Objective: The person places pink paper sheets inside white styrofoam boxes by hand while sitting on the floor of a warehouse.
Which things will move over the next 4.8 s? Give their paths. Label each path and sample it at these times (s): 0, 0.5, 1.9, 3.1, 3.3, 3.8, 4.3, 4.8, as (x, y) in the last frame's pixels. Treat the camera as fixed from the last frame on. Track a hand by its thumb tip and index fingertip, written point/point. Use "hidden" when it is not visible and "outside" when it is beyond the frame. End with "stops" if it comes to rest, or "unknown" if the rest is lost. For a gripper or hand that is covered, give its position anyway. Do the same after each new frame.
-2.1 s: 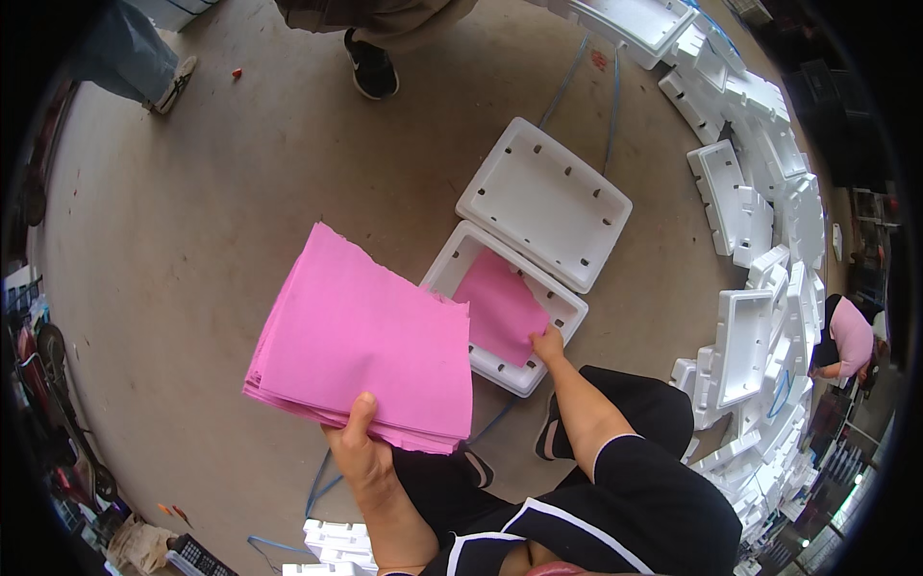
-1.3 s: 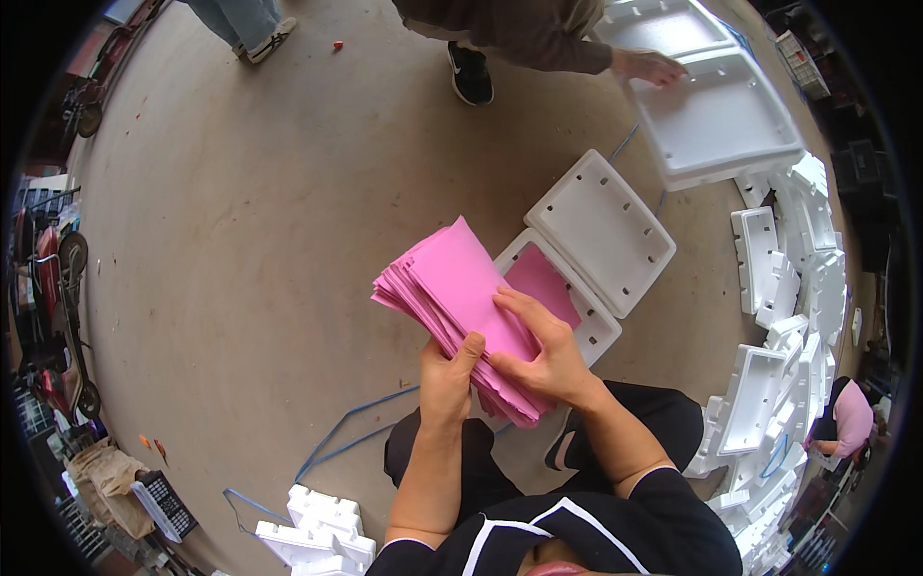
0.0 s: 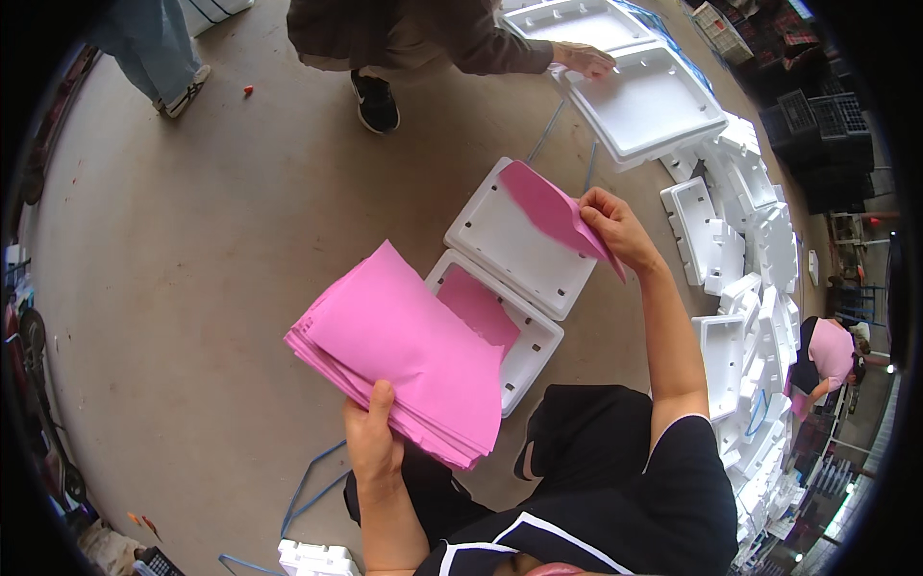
stack of pink paper sheets: (404, 357) (418, 369) (353, 361) (366, 371) (381, 364) (388, 365) (373, 359) (364, 377)
pink paper sheet: (555, 213) (531, 242) hidden hidden hidden hidden hidden hidden
pink paper sheet: hidden hidden (520, 299) (448, 316) stops
pink paper sheet: hidden hidden hidden (384, 338) (453, 276) (546, 243) (519, 257) (519, 257)
left hand: (382, 379)/(376, 361) (400, 403)/(389, 385) (321, 391)/(323, 370) (375, 379)/(371, 362) (369, 382)/(366, 366) (370, 391)/(366, 370) (378, 378)/(376, 361) (369, 383)/(367, 366)
right hand: (582, 210)/(583, 216) (531, 268)/(528, 257) (536, 298)/(530, 300) (420, 346)/(416, 340) (495, 267)/(484, 275) (538, 260)/(541, 247) (408, 364)/(403, 330) (402, 338)/(401, 336)

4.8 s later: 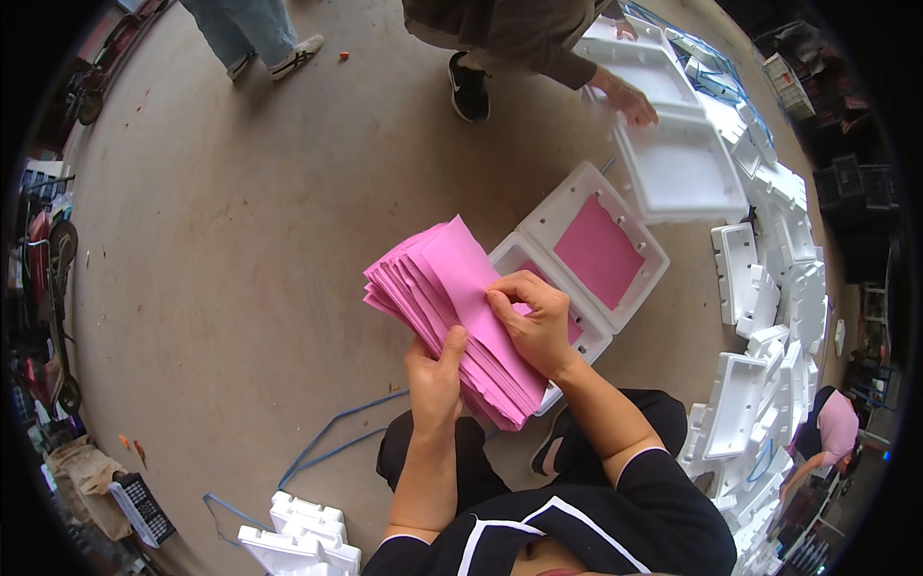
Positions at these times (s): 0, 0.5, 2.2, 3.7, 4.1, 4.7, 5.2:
stack of pink paper sheets: (450, 320) (434, 308) (454, 308) (479, 309) (459, 311) (389, 315) (369, 312)
pink paper sheet: hidden (476, 270) (584, 310) (584, 310) hidden hidden hidden
pink paper sheet: hidden hidden (491, 279) (614, 273) hidden hidden hidden
pink paper sheet: hidden hidden hidden hidden (493, 287) (686, 237) (632, 237)
left hand: (456, 325)/(453, 312) (461, 328)/(445, 309) (468, 316)/(456, 297) (485, 325)/(476, 307) (473, 320)/(463, 304) (370, 339)/(358, 315) (344, 337)/(333, 316)
right hand: (495, 291)/(493, 289) (490, 289)/(486, 290) (510, 301)/(509, 299) (517, 320)/(522, 301) (507, 304)/(508, 303) (718, 259)/(712, 259) (623, 252)/(624, 248)

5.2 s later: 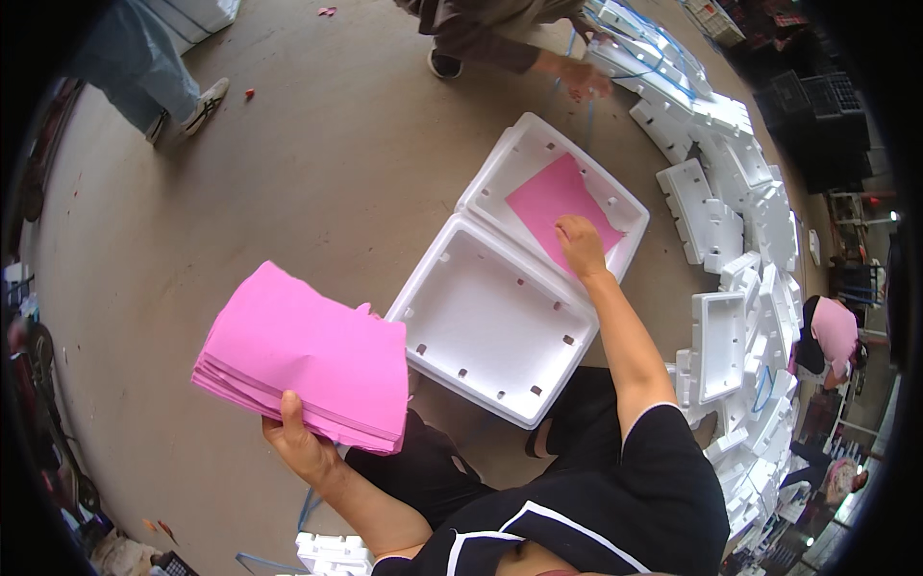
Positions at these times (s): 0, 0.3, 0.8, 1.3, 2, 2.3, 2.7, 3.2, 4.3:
stack of pink paper sheets: (307, 360) (340, 348) (348, 363) (329, 358) (348, 357) (351, 357) (327, 360) (318, 359) (318, 355)
pink paper sheet: hidden hidden (355, 346) (492, 306) (493, 341) stops
pink paper sheet: hidden hidden hidden hidden (333, 358) (358, 350) (660, 211) (747, 173) (794, 188)
left hand: (288, 392)/(277, 371) (341, 375)/(328, 350) (355, 373)/(346, 355) (317, 378)/(309, 355) (363, 374)/(353, 354) (363, 368)/(351, 350) (304, 384)/(299, 360) (290, 386)/(289, 362) (288, 381)/(286, 357)
right hand: (558, 225)/(558, 221) (399, 353)/(393, 325) (389, 337)/(388, 334) (503, 321)/(508, 320) (398, 348)/(396, 334) (404, 325)/(403, 326) (710, 219)/(693, 203) (783, 190)/(773, 179) (830, 221)/(820, 206)

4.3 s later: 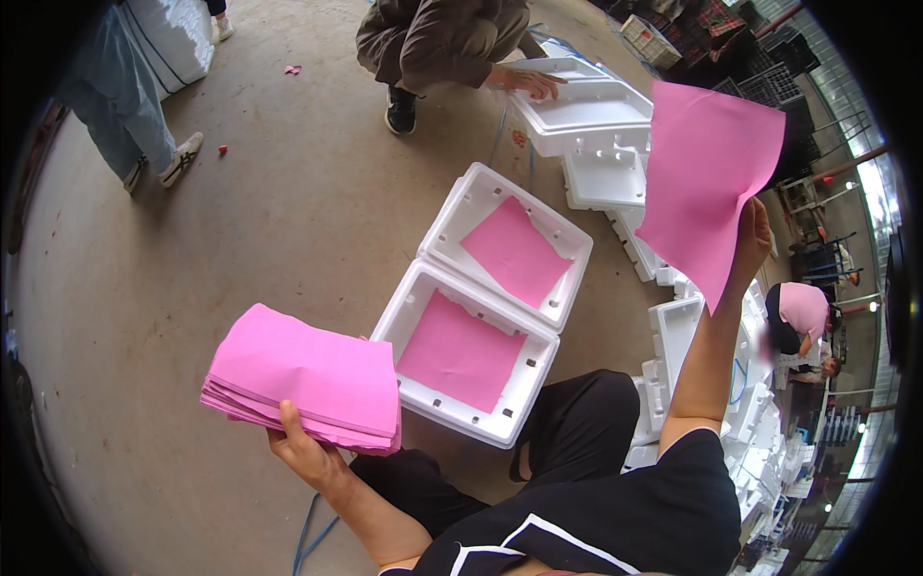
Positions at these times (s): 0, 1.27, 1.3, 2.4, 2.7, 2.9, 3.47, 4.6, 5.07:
stack of pink paper sheets: (306, 380) (274, 401) (274, 399) (301, 401) (306, 398) (300, 401) (286, 406) (294, 405) (304, 405)
pink paper sheet: (707, 180) (563, 198) (555, 204) (517, 245) stops
pink paper sheet: hidden hidden hidden (305, 379) (322, 370) (417, 301) (455, 370) stops
pink paper sheet: hidden hidden hidden hidden hidden hidden hidden (275, 395) (402, 278)
left hand: (281, 403)/(276, 385) (247, 426)/(242, 413) (248, 426)/(243, 413) (304, 416)/(294, 396) (303, 411)/(293, 391) (278, 426)/(274, 405) (259, 434)/(257, 414) (300, 425)/(291, 403) (268, 448)/(267, 418)
right hand: (745, 197)/(735, 187) (582, 210)/(584, 209) (570, 217)/(573, 215) (325, 375)/(323, 365) (340, 342)/(340, 344) (455, 297)/(451, 302) (488, 307)/(490, 269) (323, 380)/(323, 375) (455, 263)/(441, 266)

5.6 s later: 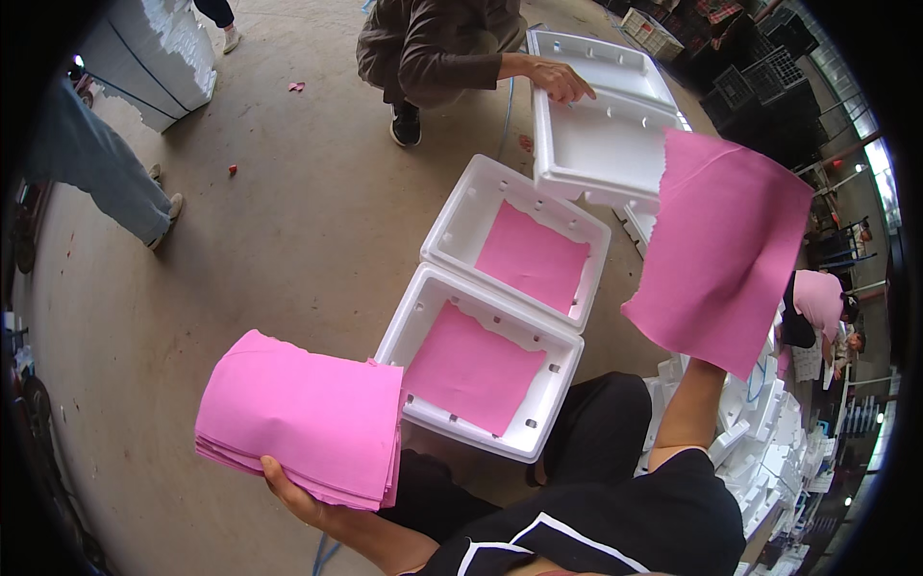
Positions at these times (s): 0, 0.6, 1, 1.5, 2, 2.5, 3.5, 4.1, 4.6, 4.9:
stack of pink paper sheets: (303, 418) (292, 427) (291, 424) (316, 400) (308, 412) (306, 408) hidden hidden hidden hidden
pink paper sheet: (721, 252) (671, 199) (542, 240) stops
pink paper sheet: hidden hidden hidden (320, 380) (477, 356) (464, 353) hidden hidden hidden hidden
left hand: (272, 463)/(266, 436) (258, 465)/(252, 439) (270, 472)/(259, 450) (326, 433)/(315, 406) (292, 448)/(286, 422) (289, 445)/(279, 425) unknown
right hand: (737, 245)/(723, 236) (704, 210)/(691, 205) (518, 249)/(518, 244) (355, 388)/(356, 375) (490, 348)/(490, 346) (455, 368)/(453, 353) unknown

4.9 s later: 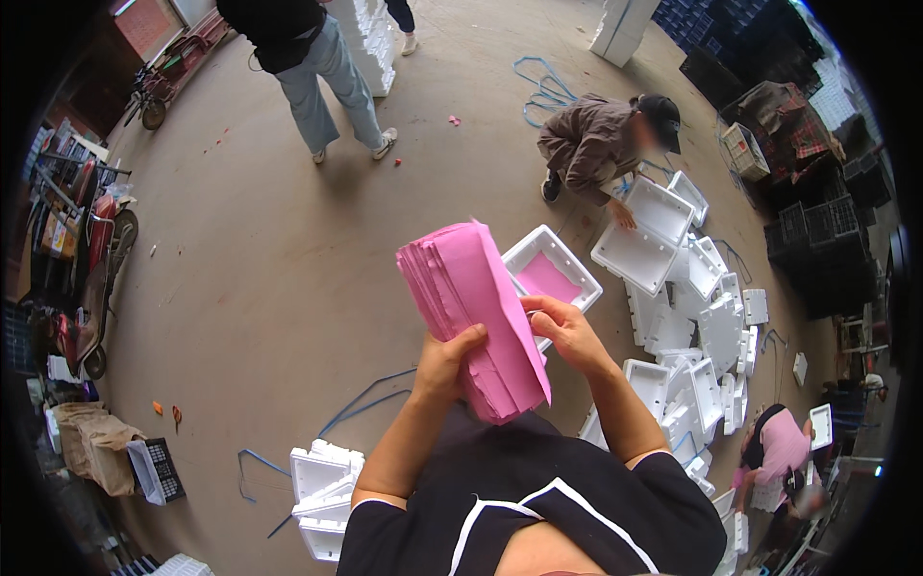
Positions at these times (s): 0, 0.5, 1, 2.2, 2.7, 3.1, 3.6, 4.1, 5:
stack of pink paper sheets: (469, 320) (411, 351) (402, 354) (432, 352) (429, 348) (417, 347) (418, 343) (411, 336) (413, 368)
pink paper sheet: (512, 310) (490, 320) (608, 310) (562, 283) stops
pink paper sheet: hidden hidden hidden hidden hidden hidden (452, 334) (441, 322) (491, 336)
white styrofoam box: (635, 255) (635, 255) (635, 255) (509, 329) (494, 316) stops
left hand: (482, 328)/(481, 305) (412, 364)/(404, 343) (392, 365)/(377, 350) (429, 365)/(409, 357) (432, 361)/(417, 354) (433, 353)/(426, 346) (437, 350)/(431, 345) (442, 349)/(433, 345) (419, 379)/(408, 375)
right hand: (534, 321)/(516, 300) (506, 344)/(494, 351) (619, 311)/(610, 307) (535, 327)/(547, 308) (506, 310)/(510, 296) (449, 366)/(446, 338) (460, 352)/(446, 337) (455, 357)/(445, 334) (519, 328)/(521, 323)

